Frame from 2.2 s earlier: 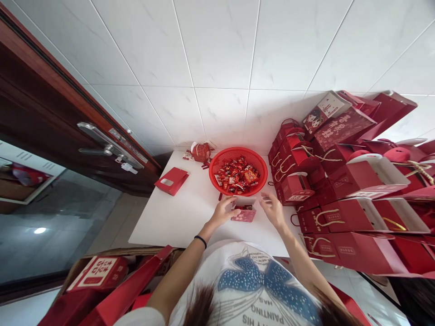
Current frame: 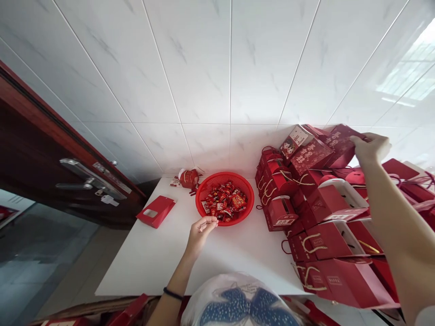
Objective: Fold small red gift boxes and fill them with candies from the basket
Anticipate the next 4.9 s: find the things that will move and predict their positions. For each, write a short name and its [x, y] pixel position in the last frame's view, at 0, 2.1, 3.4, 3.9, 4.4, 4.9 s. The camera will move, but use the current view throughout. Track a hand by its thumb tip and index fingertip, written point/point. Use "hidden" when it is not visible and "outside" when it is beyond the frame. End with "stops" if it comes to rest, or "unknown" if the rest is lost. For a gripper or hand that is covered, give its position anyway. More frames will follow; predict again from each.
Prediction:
red floral gift bag with gold characters: [342, 145] [345, 139] [347, 135] stops
plain red gift bag with handle slot: [156, 211] [156, 211] [165, 222] [208, 255] [210, 241] [220, 238]
left hand: [218, 222]/[217, 221] [222, 232]/[221, 231] [169, 233]/[166, 232] unknown
right hand: [348, 139]/[352, 137] [351, 135]/[351, 146] [230, 243]/[229, 247] [217, 253]/[217, 250] [225, 241]/[223, 243] [241, 216]/[238, 214]

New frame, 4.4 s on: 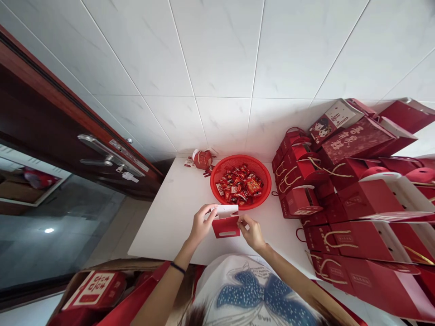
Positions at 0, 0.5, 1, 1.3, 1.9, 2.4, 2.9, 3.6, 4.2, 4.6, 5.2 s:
plain red gift bag with handle slot: [226, 223] [235, 221] stops
orange snack packet: [253, 186] [253, 186] [252, 180] [253, 184] [261, 203] [258, 188] [257, 184] stops
small bunch of dark red wrapped candies: hidden hidden hidden hidden hidden hidden hidden [252, 191] [265, 204] stops
left hand: [217, 210]/[219, 208] [227, 215]/[228, 213] [221, 210]/[223, 209] [221, 195]/[224, 195] [239, 187]/[238, 181] [232, 189]/[234, 186] [238, 189]/[239, 185] [249, 182]/[253, 181] [237, 193]/[237, 195] unknown
right hand: [240, 224]/[238, 226] [258, 201]/[254, 199] [246, 187]/[247, 181] [248, 184]/[249, 183] [259, 199]/[258, 197] [255, 187]/[257, 185] [256, 186]/[258, 179] [252, 182]/[252, 182] [262, 198]/[263, 197] [260, 200]/[261, 199] [260, 200]/[261, 200]

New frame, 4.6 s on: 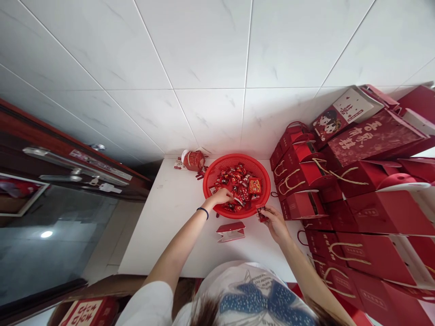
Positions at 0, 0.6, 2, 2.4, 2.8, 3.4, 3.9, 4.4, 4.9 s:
small bunch of dark red wrapped candies: [262, 216] [262, 216] [260, 219] [262, 219] [265, 220] [252, 226] [243, 234] hidden hidden
red and white wrapped candies: hidden hidden hidden hidden [237, 196] [218, 240] [216, 233] [217, 241] [223, 236]
right hand: [260, 210]/[261, 207] [259, 211]/[260, 209] [257, 213]/[259, 212] [260, 213]/[260, 211] [263, 214]/[263, 212] [250, 231]/[251, 223] [244, 236]/[245, 228] [238, 236]/[231, 232] [241, 235]/[234, 221]

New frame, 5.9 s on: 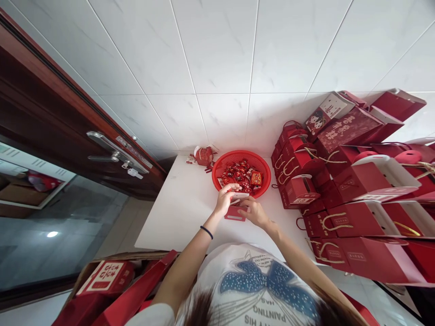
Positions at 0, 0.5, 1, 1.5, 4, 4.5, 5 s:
plain red gift bag with handle slot: [237, 208] [237, 209] [236, 209] [236, 212] [402, 117] [399, 112] [399, 112]
left hand: [235, 193]/[239, 188] [235, 194]/[237, 190] [228, 204]/[230, 189] [228, 207]/[229, 203] [235, 217]/[238, 219] [216, 217]/[220, 216] [208, 230]/[202, 220]
right hand: [239, 210]/[239, 209] [245, 207]/[242, 206] [248, 206]/[247, 195] [246, 202]/[243, 206] outside unknown

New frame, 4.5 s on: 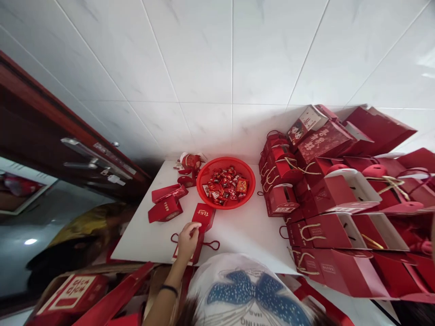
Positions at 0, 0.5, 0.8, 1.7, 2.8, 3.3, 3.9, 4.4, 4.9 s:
small red gift box with white interior: [203, 216] [203, 216] [202, 218] [205, 213] [222, 233] [223, 230] [224, 226] stops
left hand: [196, 229]/[201, 226] [189, 242]/[184, 230] [200, 234]/[197, 217] [189, 215]/[193, 213] [217, 233]/[224, 218] [211, 228]/[217, 216] [210, 214]/[212, 212] [208, 214]/[210, 214] [214, 200]/[220, 199]

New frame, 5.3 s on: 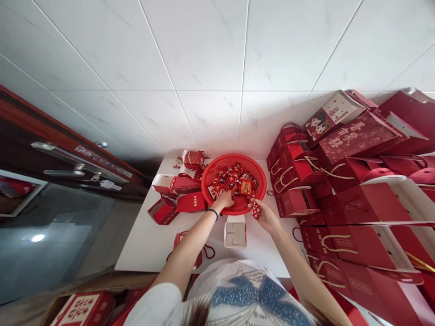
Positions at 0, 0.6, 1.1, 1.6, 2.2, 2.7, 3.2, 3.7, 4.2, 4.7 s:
bunch of red patterned candy packets: [255, 209] [255, 213] [251, 212] [253, 206] [255, 206] [262, 210] [258, 211] [256, 227] [248, 234] [238, 235]
small red wrapped candy: hidden hidden hidden hidden hidden hidden [235, 190] [233, 229] [234, 238] hidden
left hand: [231, 203]/[232, 195] [237, 195]/[233, 192] [240, 197]/[237, 202] [247, 210]/[244, 206] [241, 189]/[243, 187] [236, 186]/[235, 180] [240, 194]/[236, 197] [236, 232]/[234, 235] [224, 236]/[229, 227] [222, 239]/[229, 226]
right hand: [254, 200]/[251, 201] [254, 208]/[253, 205] [252, 205]/[251, 203] [252, 203]/[251, 199] [250, 202]/[250, 199] [259, 203]/[258, 203] [253, 204]/[252, 204] [253, 219]/[251, 219] [243, 229]/[242, 227] [237, 228]/[236, 230]

